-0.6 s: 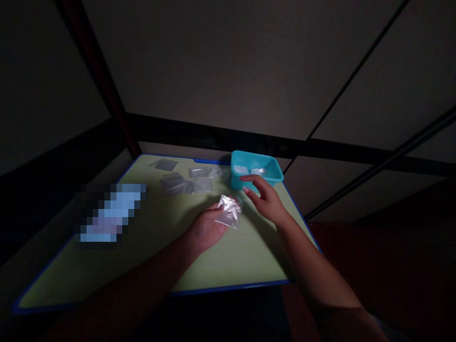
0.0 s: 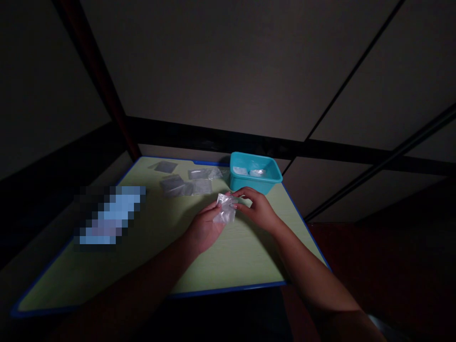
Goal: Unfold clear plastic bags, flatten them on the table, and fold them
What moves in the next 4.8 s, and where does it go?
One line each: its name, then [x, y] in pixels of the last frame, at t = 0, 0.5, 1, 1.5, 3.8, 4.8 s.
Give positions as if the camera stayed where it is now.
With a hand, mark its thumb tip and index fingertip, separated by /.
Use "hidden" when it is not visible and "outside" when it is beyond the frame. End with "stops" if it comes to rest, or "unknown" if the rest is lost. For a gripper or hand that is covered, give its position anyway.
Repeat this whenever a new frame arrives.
small folded clear plastic bag: [227, 208] [227, 209] [230, 212] [255, 171] hidden [256, 173]
left hand: [224, 203]/[230, 194] [226, 204]/[234, 194] [229, 208]/[235, 198] [229, 209]/[233, 202] [228, 205]/[238, 215] [228, 203]/[237, 216]
right hand: [233, 205]/[232, 198] [236, 207]/[236, 199] [233, 208]/[235, 206] [258, 166]/[259, 167] [252, 175]/[253, 172] [255, 172]/[255, 170]

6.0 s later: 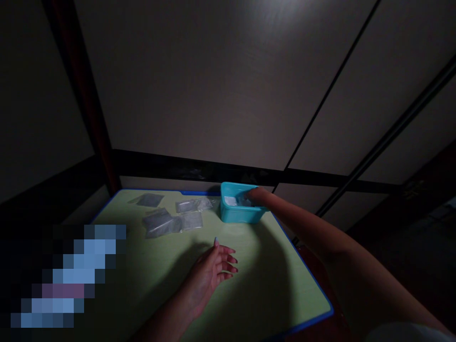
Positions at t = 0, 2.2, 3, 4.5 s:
large clear plastic bag: [158, 221] [158, 221] [173, 221] [196, 240]
left hand: [223, 238]/[232, 253] [223, 240]/[233, 253] [162, 208]/[164, 209] [193, 232]/[191, 235]
right hand: [245, 201]/[247, 200] [251, 191]/[248, 189] [180, 216]/[176, 213] [205, 234]/[209, 236]

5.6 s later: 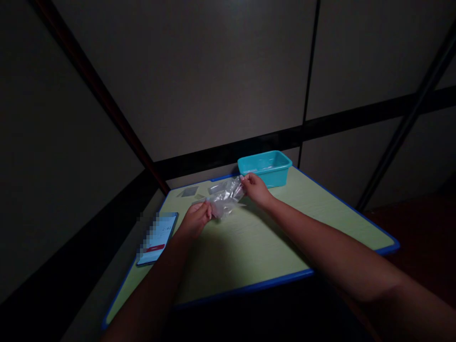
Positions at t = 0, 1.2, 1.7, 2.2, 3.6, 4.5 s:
large clear plastic bag: [225, 197] [222, 226] [220, 222] [221, 220] [212, 215] [215, 212]
left hand: [211, 200]/[207, 213] [227, 217]/[221, 221] [216, 203]/[217, 205] [218, 207]/[214, 212] [195, 193]/[198, 202] [205, 203]/[201, 202]
right hand: [239, 176]/[244, 183] [227, 188]/[235, 201] [223, 200]/[228, 201] [225, 194]/[230, 204] [221, 198]/[228, 202] [230, 200]/[234, 198]

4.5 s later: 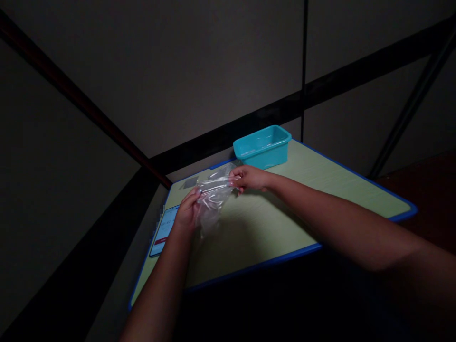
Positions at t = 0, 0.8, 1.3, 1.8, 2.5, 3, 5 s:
large clear plastic bag: [213, 199] [218, 206] [215, 206] [222, 196] [227, 199] [224, 195] [235, 206]
left hand: [203, 192]/[199, 192] [200, 185]/[201, 192] [193, 182]/[196, 191] [202, 185]/[209, 189] [207, 190]/[208, 190] [209, 196]/[207, 190] [236, 211]/[226, 204]
right hand: [228, 185]/[232, 183] [222, 183]/[231, 183] [221, 203]/[223, 198] [227, 179]/[229, 186] [228, 172]/[234, 182] unknown

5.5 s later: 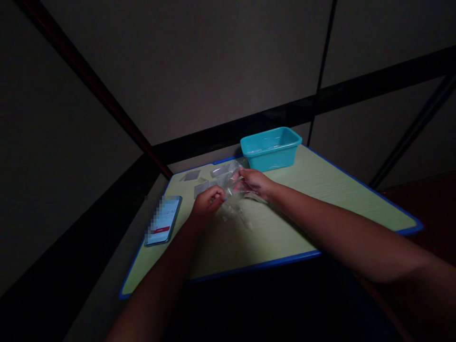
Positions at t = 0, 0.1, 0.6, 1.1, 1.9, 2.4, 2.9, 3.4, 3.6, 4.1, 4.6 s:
large clear plastic bag: [236, 198] [233, 193] [237, 202] [234, 207] [233, 202] [227, 198] [221, 187] [223, 188] [223, 184] [229, 189] [229, 193]
left hand: [227, 196]/[223, 202] [224, 194]/[222, 203] [220, 191]/[218, 192] [226, 194]/[219, 194] [225, 196]/[223, 182] [205, 179]/[209, 186] [193, 178]/[201, 182] [195, 179]/[202, 186] [196, 179]/[200, 186] [195, 180]/[202, 185] [209, 185]/[208, 189]

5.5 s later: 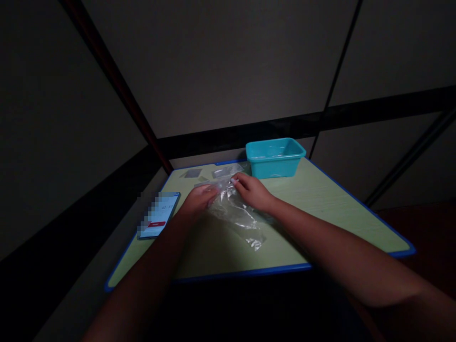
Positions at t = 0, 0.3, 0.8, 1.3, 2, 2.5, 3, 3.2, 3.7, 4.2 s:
large clear plastic bag: [234, 209] [235, 212] [237, 207] [224, 211] [232, 213] [234, 208] [231, 201] [246, 205] [248, 222] [255, 226]
left hand: [221, 189]/[221, 192] [222, 193]/[219, 198] [223, 196]/[218, 201] [208, 182]/[204, 187] [224, 192]/[221, 195] [218, 191]/[211, 196] [206, 176]/[205, 178] [229, 194]/[226, 184] [224, 205]/[223, 191] [252, 241]/[254, 206]
right hand: [232, 181]/[231, 185] [228, 193]/[229, 180] [236, 183]/[237, 187] [231, 194]/[234, 198] [231, 185]/[237, 192] [248, 187]/[249, 194] [246, 180]/[248, 189] [257, 173]/[257, 184] [267, 190]/[270, 196] [263, 194]/[262, 188]

